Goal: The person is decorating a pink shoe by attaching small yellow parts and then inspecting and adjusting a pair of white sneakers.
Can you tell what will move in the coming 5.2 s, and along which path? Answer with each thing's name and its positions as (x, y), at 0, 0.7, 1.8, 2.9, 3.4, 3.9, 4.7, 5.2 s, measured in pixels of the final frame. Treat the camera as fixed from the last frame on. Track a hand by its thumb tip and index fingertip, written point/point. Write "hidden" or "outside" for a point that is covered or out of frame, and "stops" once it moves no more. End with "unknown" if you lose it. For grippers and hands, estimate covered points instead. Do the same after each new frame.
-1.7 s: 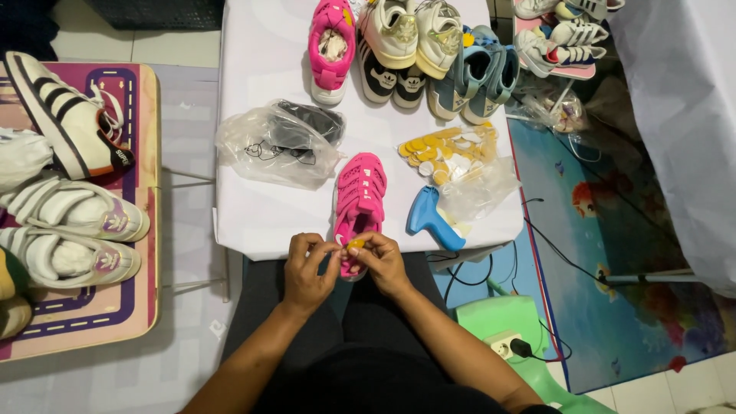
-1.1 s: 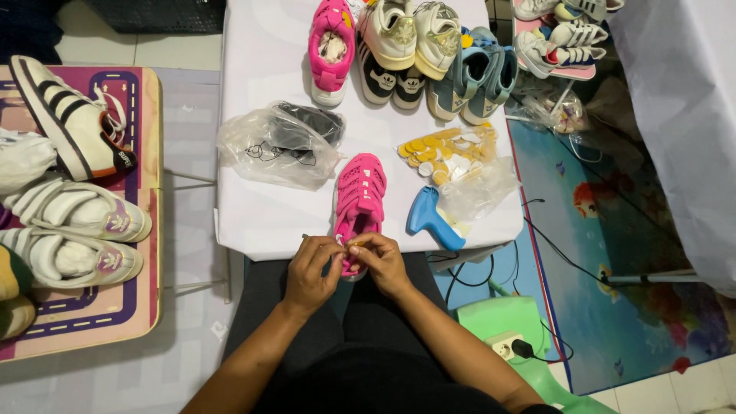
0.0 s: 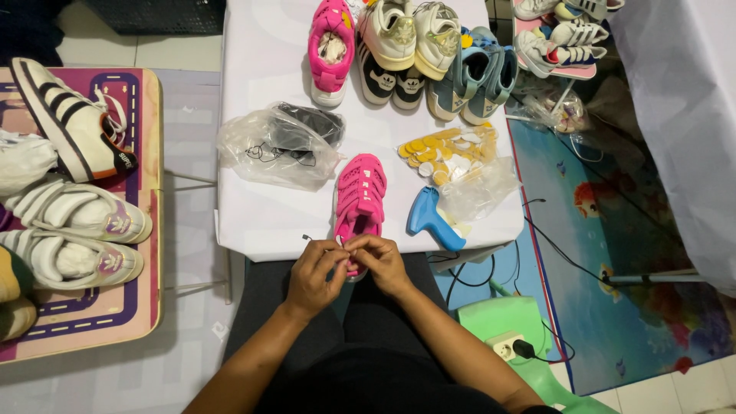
left hand: (345, 257)/(346, 256) (343, 257)/(344, 255) (352, 258)/(355, 255) (345, 268)/(351, 261) (364, 275)/(367, 270) (351, 270)/(353, 265) (359, 274)/(362, 267) (357, 276)/(364, 268)
right hand: (351, 251)/(347, 247) (353, 252)/(344, 249) (352, 253)/(346, 248) (371, 276)/(367, 277) stops

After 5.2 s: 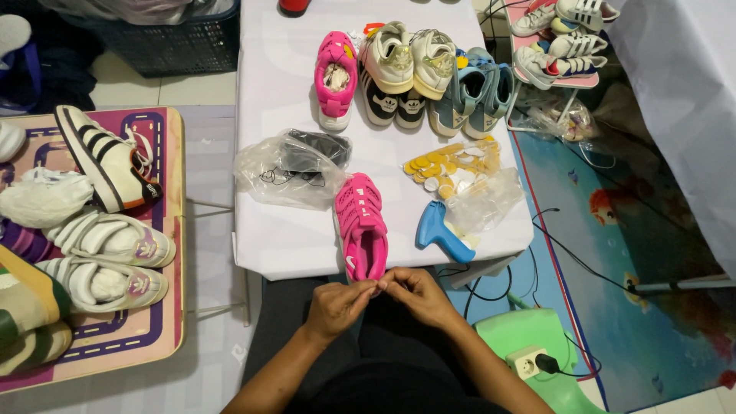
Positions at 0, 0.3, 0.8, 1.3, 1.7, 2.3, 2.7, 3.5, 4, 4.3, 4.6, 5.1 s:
small round yellow tag: hidden hidden (375, 272) (375, 273) (371, 269) (375, 269) (380, 271) (379, 274) (377, 277) (379, 280) (379, 283) (376, 290)
left hand: (367, 290)/(373, 282) (372, 286)/(372, 279) (374, 283)/(373, 276) (367, 272)/(367, 269) (366, 270)/(366, 267) (364, 272)/(364, 269) (365, 274)/(365, 271) (368, 276)/(367, 275) (368, 277)/(366, 278) (369, 280)/(366, 282) (372, 286)/(370, 284) (370, 290)/(371, 290)
right hand: (383, 285)/(376, 292) (384, 284)/(379, 285) (403, 275)/(398, 254) (381, 275)/(382, 253) (368, 276)/(368, 262) (379, 277)/(381, 267) (386, 274)/(389, 263) (382, 277)/(388, 274) (374, 284)/(381, 280) (376, 289)/(381, 279) (375, 294)/(374, 276) (373, 297)/(369, 285)

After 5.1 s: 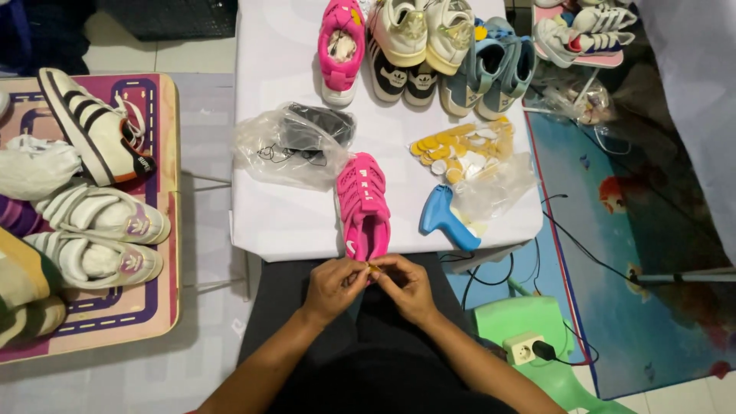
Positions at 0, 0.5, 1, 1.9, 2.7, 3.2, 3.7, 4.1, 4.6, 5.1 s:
thin black tag string: hidden hidden hidden hidden hidden hidden (382, 264) (394, 252) (390, 251) (391, 259)
right hand: (370, 275)/(367, 263) (369, 276)/(363, 269) (368, 275)/(362, 268) (377, 268)/(367, 262) (375, 273)/(371, 273) (377, 277)/(371, 275) (394, 257)/(386, 255) (418, 240)/(412, 237) (424, 241)/(420, 238) (412, 249)/(407, 245)

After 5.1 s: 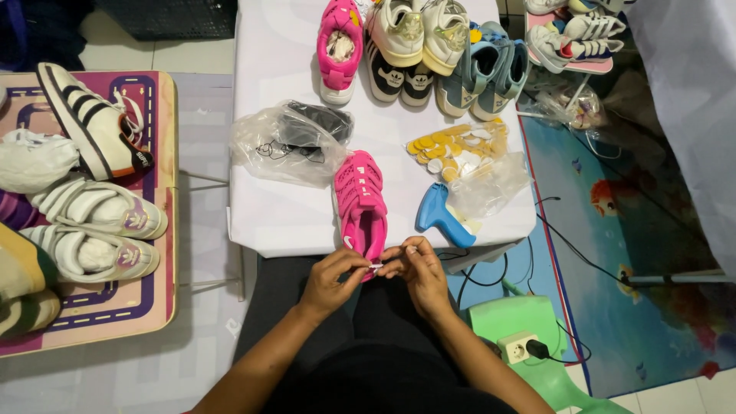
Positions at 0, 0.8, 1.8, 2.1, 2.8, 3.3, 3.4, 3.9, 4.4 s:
small round yellow tag: (375, 267) (379, 269) (376, 264) (376, 264) (368, 258) (370, 259) (370, 260) (364, 255) (362, 251)
thin black tag string: (392, 258) (394, 258) (415, 245) (416, 244) (414, 243) (415, 244) (416, 246) (419, 250) hidden
left hand: (366, 267)/(371, 264) (372, 272)/(375, 270) (369, 267)/(371, 267) (369, 267)/(372, 266) (365, 261)/(371, 252) (363, 264)/(372, 259) (364, 265)/(373, 260) (363, 259)/(369, 253) (358, 256)/(366, 250)
right hand: (413, 248)/(407, 244) (414, 247)/(407, 243) (477, 214)/(473, 210) (479, 215)/(475, 210) (472, 217)/(469, 208) (474, 220)/(473, 211) (476, 221)/(475, 213) (481, 235)/(479, 224) (476, 239)/(474, 229)

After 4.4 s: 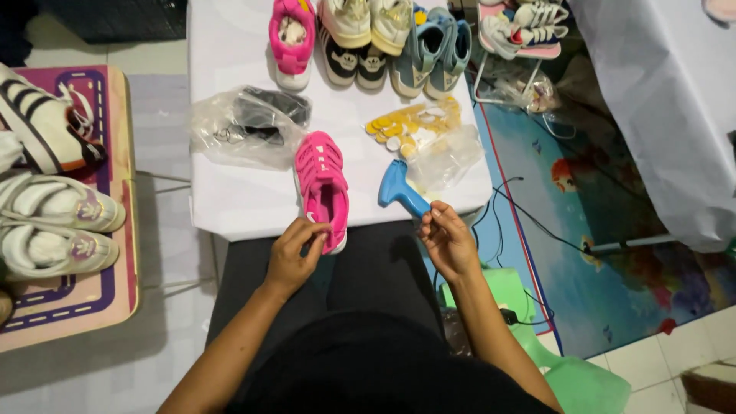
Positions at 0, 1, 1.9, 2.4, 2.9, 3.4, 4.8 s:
small round yellow tag: (328, 228) (300, 220) (277, 190) (276, 197) (279, 199) (273, 210) (269, 219)
left hand: (324, 233)/(331, 226) (293, 215)/(300, 212) (272, 190)/(275, 188) (268, 199)/(270, 191) (271, 203)/(273, 195) (261, 210)/(263, 205) (270, 225)/(272, 214)
right hand: (436, 211)/(434, 203) (409, 222)/(406, 214) (333, 216)/(335, 209) (329, 221)/(325, 211) (333, 228)/(326, 215) (325, 228)/(318, 215) (350, 223)/(351, 220)

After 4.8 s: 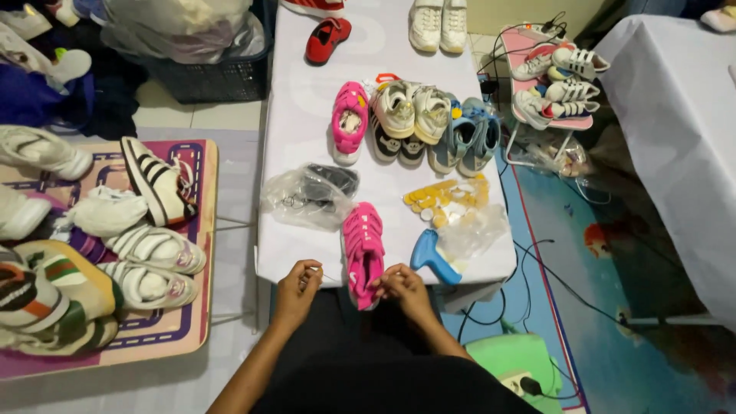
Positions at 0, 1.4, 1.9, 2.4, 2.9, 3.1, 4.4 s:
left hand: (317, 276)/(320, 266) (355, 273)/(361, 268) (349, 262)/(352, 259) (344, 263)/(348, 259) (348, 264)/(351, 260) (350, 264)/(352, 260) (346, 257)/(346, 257)
right hand: (384, 277)/(385, 274) (361, 267)/(360, 267) (367, 249)/(366, 238) (359, 252)/(359, 244) (356, 261)/(355, 253) stops

